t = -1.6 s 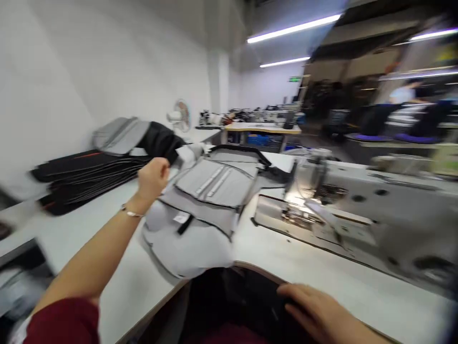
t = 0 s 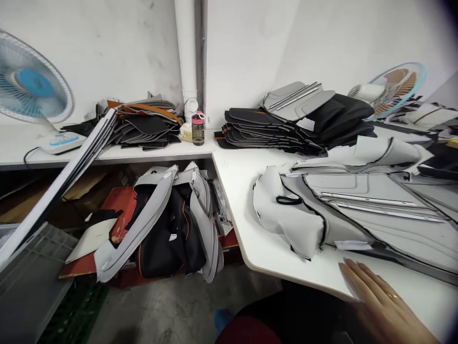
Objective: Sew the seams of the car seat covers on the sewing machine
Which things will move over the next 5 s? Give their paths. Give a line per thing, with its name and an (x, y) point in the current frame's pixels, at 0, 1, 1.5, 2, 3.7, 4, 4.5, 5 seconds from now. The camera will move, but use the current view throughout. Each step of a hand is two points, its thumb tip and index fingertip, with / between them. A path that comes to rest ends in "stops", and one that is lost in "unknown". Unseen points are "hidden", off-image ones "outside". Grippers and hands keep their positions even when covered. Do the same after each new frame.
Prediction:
grey car seat cover: (372, 208) (372, 208) (372, 208) (372, 208) (424, 203) (424, 202) (379, 195) (406, 217)
right hand: (364, 301)/(346, 268) outside unknown

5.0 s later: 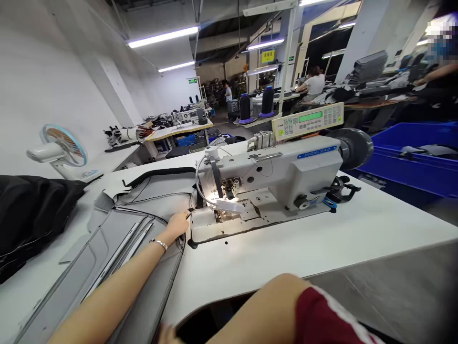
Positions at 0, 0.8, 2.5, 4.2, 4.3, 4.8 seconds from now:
grey car seat cover: (122, 253) (148, 237) (167, 226) (172, 239) stops
long white plastic strip with black edge: (172, 285) (204, 280) (224, 264) (233, 301) (233, 300) (233, 312)
left hand: (192, 222)/(188, 220) (206, 215)/(203, 224) (221, 240)/(228, 240) (221, 246)/(222, 240) (222, 248)/(220, 245) (224, 251)/(224, 249)
right hand: (166, 336)/(166, 320) (206, 257)/(204, 250) unknown

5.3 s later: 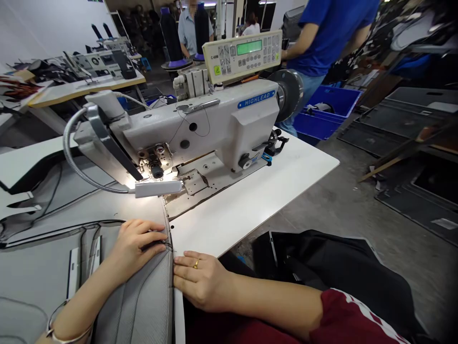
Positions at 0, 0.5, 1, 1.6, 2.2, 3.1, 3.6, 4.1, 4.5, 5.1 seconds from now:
grey car seat cover: (82, 253) (94, 249) (95, 246) (75, 250) (71, 260) (73, 253) (65, 269) (64, 269) (65, 267) (74, 248)
long white plastic strip with black edge: (178, 308) (178, 300) (178, 295) (177, 308) (181, 313) (175, 247) (189, 300) (191, 300) (191, 303) (188, 284)
left hand: (166, 242)/(167, 239) (166, 242)/(167, 237) (167, 241)/(167, 238) (157, 218)/(158, 211) (155, 220)/(164, 207) (152, 214)/(161, 205) (153, 216)/(161, 210) (157, 211)/(162, 211) (165, 223)/(166, 222) (165, 234)/(164, 227)
right hand: (177, 286)/(173, 280) (177, 282)/(175, 277) (179, 280)/(176, 277) (167, 280)/(174, 284) (170, 293)/(180, 297) (178, 284)/(188, 289) (180, 283)/(189, 288) (181, 276)/(189, 282) (181, 281)/(191, 286) (177, 263)/(186, 266)

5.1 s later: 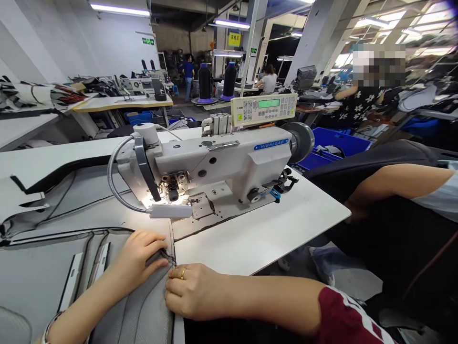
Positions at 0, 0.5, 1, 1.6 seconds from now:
grey car seat cover: (82, 256) (91, 241) (94, 234) (89, 237)
long white plastic strip with black edge: (179, 325) (178, 304) (173, 273) (175, 291)
left hand: (166, 257)/(166, 249) (166, 238)/(158, 239) (166, 224)/(160, 225) (168, 230)/(170, 226)
right hand: (172, 295)/(180, 301) (171, 287)/(182, 287) (170, 307)/(177, 304) (176, 293)/(189, 298)

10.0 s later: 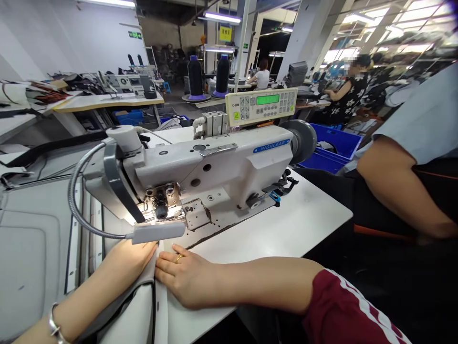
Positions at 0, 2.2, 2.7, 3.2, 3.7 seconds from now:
grey car seat cover: (61, 244) (1, 258) (8, 258) (36, 254) (62, 264)
long white plastic strip with black edge: (162, 304) (157, 341) (155, 331) (159, 314) (161, 313)
left hand: (147, 245)/(154, 246) (110, 266)/(122, 272) (121, 256)/(151, 244) (132, 255)/(158, 240) (149, 242)/(158, 242)

